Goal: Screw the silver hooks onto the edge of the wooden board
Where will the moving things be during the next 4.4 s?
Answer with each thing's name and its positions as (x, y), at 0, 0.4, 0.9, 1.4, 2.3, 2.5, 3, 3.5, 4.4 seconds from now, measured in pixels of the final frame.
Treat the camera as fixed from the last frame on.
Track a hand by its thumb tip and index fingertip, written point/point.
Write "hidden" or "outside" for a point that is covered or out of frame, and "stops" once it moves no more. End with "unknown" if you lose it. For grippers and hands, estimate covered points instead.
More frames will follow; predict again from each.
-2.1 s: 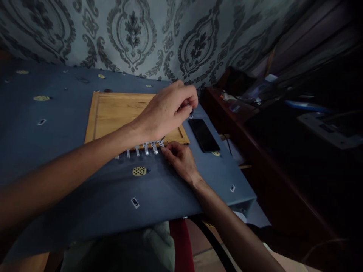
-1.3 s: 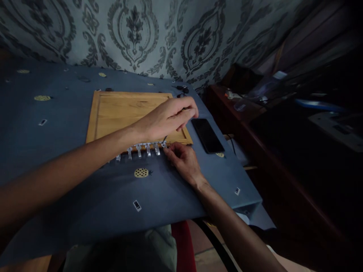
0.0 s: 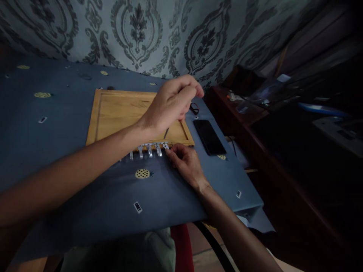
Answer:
yellow-handled screwdriver: (170, 125) (107, 124) (112, 127) (112, 128) (152, 110) (168, 83) (176, 99) (177, 106) (185, 116)
left hand: (191, 95)/(199, 102) (156, 154)/(144, 145) (152, 153)/(144, 151) (151, 153)/(145, 152) (167, 112)/(164, 119) (187, 83)/(199, 97) (187, 100)/(200, 107) (186, 105)/(199, 112) (193, 114)/(201, 121)

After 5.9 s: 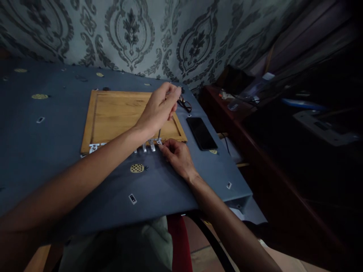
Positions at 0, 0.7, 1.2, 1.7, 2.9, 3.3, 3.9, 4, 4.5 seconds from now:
left hand: (177, 89)/(179, 98) (191, 94)/(194, 106) (181, 85)/(181, 102) (202, 106)/(194, 118) (202, 111)/(198, 120) (198, 109)/(195, 114) (194, 110)/(196, 113) (194, 110)/(197, 112) (200, 107)/(195, 113)
right hand: (158, 145)/(164, 152) (158, 145)/(164, 152) (159, 145)/(163, 152) (165, 152)/(168, 156) (163, 148)/(162, 142) (165, 152)/(168, 156) (162, 149)/(166, 155) (161, 148)/(165, 155) (165, 151)/(167, 157)

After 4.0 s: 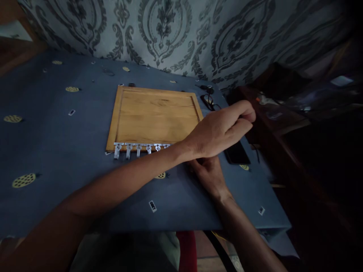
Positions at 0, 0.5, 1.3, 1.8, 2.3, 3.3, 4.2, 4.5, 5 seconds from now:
left hand: (241, 122)/(248, 126) (251, 119)/(244, 126) (255, 110)/(248, 123) (263, 115)/(241, 128) (241, 107)/(243, 119) (250, 111)/(250, 125) (253, 114)/(249, 127) (245, 112)/(245, 121) (255, 115)/(243, 129)

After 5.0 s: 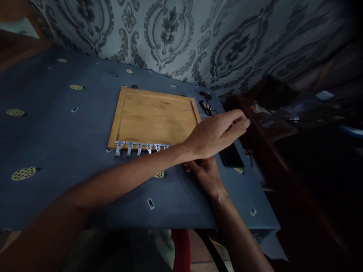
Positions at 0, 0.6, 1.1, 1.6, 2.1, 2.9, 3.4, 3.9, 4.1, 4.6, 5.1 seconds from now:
left hand: (250, 120)/(238, 133) (243, 118)/(245, 128) (239, 121)/(231, 133) (241, 112)/(240, 125) (242, 113)/(244, 124) (229, 113)/(241, 119) (236, 108)/(241, 117) (235, 109)/(242, 117) (232, 109)/(239, 116) (240, 107)/(241, 117) (243, 108)/(245, 118)

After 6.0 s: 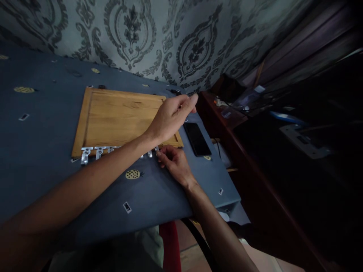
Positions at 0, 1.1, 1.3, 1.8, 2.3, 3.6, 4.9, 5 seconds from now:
left hand: (195, 94)/(191, 115) (190, 93)/(189, 108) (190, 94)/(191, 109) (192, 98)/(194, 110) (195, 95)/(191, 112) (196, 93)/(190, 113) (188, 81)/(187, 103) (187, 82)/(186, 104)

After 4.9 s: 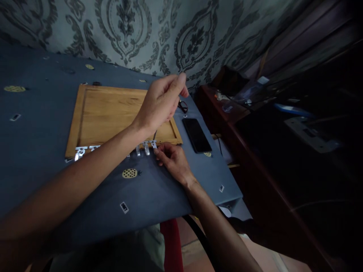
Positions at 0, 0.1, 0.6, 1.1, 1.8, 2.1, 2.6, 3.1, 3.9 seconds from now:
yellow-handled screwdriver: (157, 131) (156, 131) (154, 130) (156, 134) (157, 136) (157, 133) (161, 125) (162, 125) (124, 129)
left hand: (184, 72)/(183, 97) (183, 73)/(183, 97) (181, 71)/(182, 94) (185, 77)/(183, 99) (189, 87)/(187, 105) (188, 88)/(188, 104) (185, 102)/(180, 112) (180, 102)/(175, 108) (111, 118)/(111, 110)

